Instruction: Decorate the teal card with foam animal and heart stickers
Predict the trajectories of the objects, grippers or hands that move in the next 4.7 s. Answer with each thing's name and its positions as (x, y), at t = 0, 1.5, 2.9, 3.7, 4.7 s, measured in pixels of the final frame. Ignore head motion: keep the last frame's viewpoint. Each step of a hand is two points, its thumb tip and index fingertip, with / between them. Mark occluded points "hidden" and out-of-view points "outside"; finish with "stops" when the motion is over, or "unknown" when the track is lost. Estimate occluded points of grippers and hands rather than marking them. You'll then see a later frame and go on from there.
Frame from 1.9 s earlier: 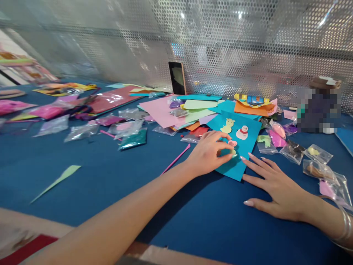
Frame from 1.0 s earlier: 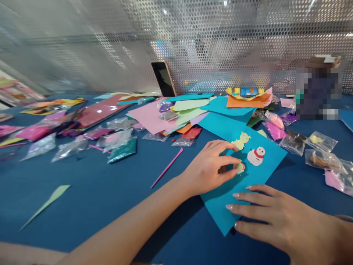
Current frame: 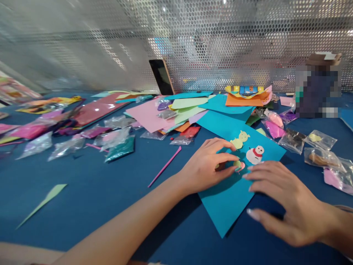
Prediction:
right hand: (254, 217)/(248, 199) (251, 201)/(244, 188) stops

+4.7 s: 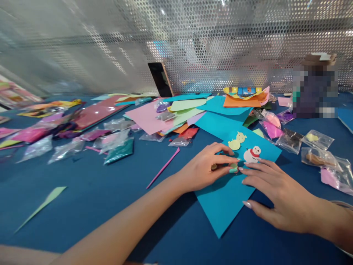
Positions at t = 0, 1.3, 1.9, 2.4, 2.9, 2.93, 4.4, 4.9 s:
small clear bag of yellow clay: (317, 139) hidden (316, 138) (314, 136) (270, 144) (267, 147) (269, 175) (254, 171)
left hand: (232, 168)/(240, 166) (231, 168)/(238, 163) (234, 169)/(238, 164) (235, 170)/(240, 165) (245, 187)/(262, 174) (246, 190)/(264, 178) (248, 187)/(255, 186) (244, 175)/(248, 181)
right hand: (248, 200)/(240, 188) (304, 127)/(306, 130) (312, 139)/(305, 130) (318, 138)/(307, 136) (278, 165)/(268, 165) (274, 173)/(262, 174) (262, 202)/(247, 204) (260, 169)/(260, 181)

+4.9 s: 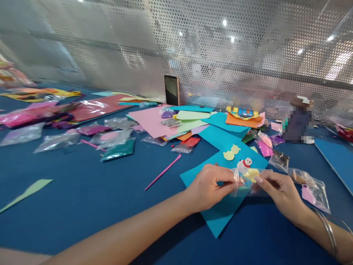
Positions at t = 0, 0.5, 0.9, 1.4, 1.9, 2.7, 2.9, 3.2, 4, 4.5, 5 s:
small clear bag of yellow clay: (249, 181) (250, 189) (245, 196) (245, 199) (249, 201) (288, 146) (299, 160) stops
small piece of yellow clay: hidden hidden hidden hidden hidden (235, 173) (235, 186) (245, 195) (247, 200) (247, 188) (247, 178)
left hand: (243, 182)/(243, 189) (247, 191)/(240, 190) (249, 201)/(240, 192) (242, 196)/(242, 197) (249, 206)/(236, 201) (233, 177)/(240, 173) (244, 190)/(231, 190) (249, 194)/(239, 204) (251, 196)/(255, 204) (241, 184)/(252, 185) (236, 185)/(248, 180)
right hand: (255, 179)/(253, 191) (254, 178)/(254, 196) (249, 189)/(254, 205) (251, 191)/(254, 208) (247, 193)/(250, 206) (294, 145)/(294, 142) (277, 163)/(277, 150) (245, 216)/(243, 195) (250, 200)/(245, 191) (250, 194)/(245, 178) (249, 195)/(241, 190)

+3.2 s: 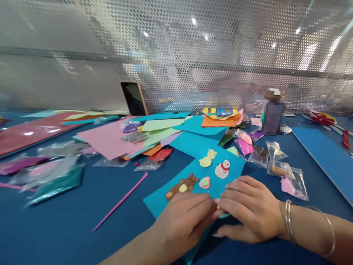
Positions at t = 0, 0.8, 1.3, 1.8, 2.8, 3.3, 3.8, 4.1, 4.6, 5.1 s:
teal card with animal figures: (199, 191) (199, 191) (199, 191) (199, 191) (201, 190) (204, 186) (202, 180) stops
small piece of yellow clay: (218, 207) (219, 213) (221, 197) (223, 185) hidden hidden hidden hidden hidden (225, 208)
left hand: (219, 207)/(214, 219) (221, 208)/(229, 215) (211, 197)/(225, 193) (207, 198)/(221, 188) (219, 210)/(220, 208) (218, 207)/(226, 211) (211, 205)/(227, 195) (220, 222)/(233, 208) (223, 211)/(221, 209) (219, 212)/(219, 219)
right hand: (218, 233)/(215, 208) (224, 211)/(218, 203) (226, 202)/(217, 187) (227, 202)/(219, 199) (240, 160)/(239, 160) (241, 157)/(235, 158) (231, 189)/(227, 184) (220, 224)/(226, 226) (224, 209)/(230, 215) (222, 224)/(231, 219)

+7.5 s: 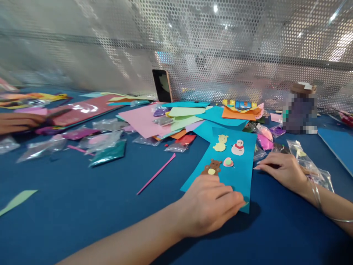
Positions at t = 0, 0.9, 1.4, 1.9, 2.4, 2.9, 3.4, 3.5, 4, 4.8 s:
small piece of yellow clay: hidden hidden hidden hidden (264, 176) (260, 191) (254, 213) (256, 216) (261, 197) (267, 177)
left hand: (243, 202)/(238, 203) (241, 217)/(230, 223) (240, 218)/(230, 227) (240, 217)/(229, 224) (243, 210)/(236, 211) (257, 217)/(254, 208) (253, 215)/(247, 216) (256, 222)/(246, 221) (260, 230)/(247, 235) (253, 210)/(251, 207)
right hand: (258, 165)/(257, 169) (265, 218)/(255, 188) (260, 214)/(252, 182) (262, 209)/(257, 185) (268, 178)/(259, 176) (250, 213)/(250, 224) (248, 223)/(262, 234) (249, 225)/(260, 232) (254, 230)/(268, 245) (268, 178)/(261, 177)

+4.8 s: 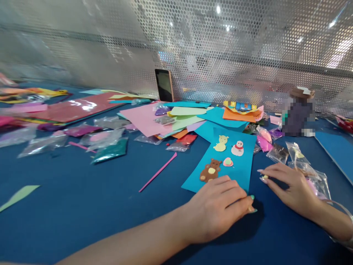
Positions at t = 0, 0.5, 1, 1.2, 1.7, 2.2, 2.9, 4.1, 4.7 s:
left hand: (252, 208)/(250, 205) (251, 206)/(253, 198) (249, 209)/(252, 201) (249, 210)/(251, 203) (251, 215)/(252, 207) (239, 202)/(250, 193) (240, 204)/(258, 203) (238, 194)/(253, 185) (242, 196)/(256, 188)
right hand: (267, 178)/(260, 177) (265, 194)/(259, 183) (262, 206)/(259, 174) (263, 224)/(261, 181) (262, 230)/(264, 180) (261, 227)/(264, 180) (263, 207)/(262, 170) (264, 197)/(260, 173) (260, 201)/(254, 176)

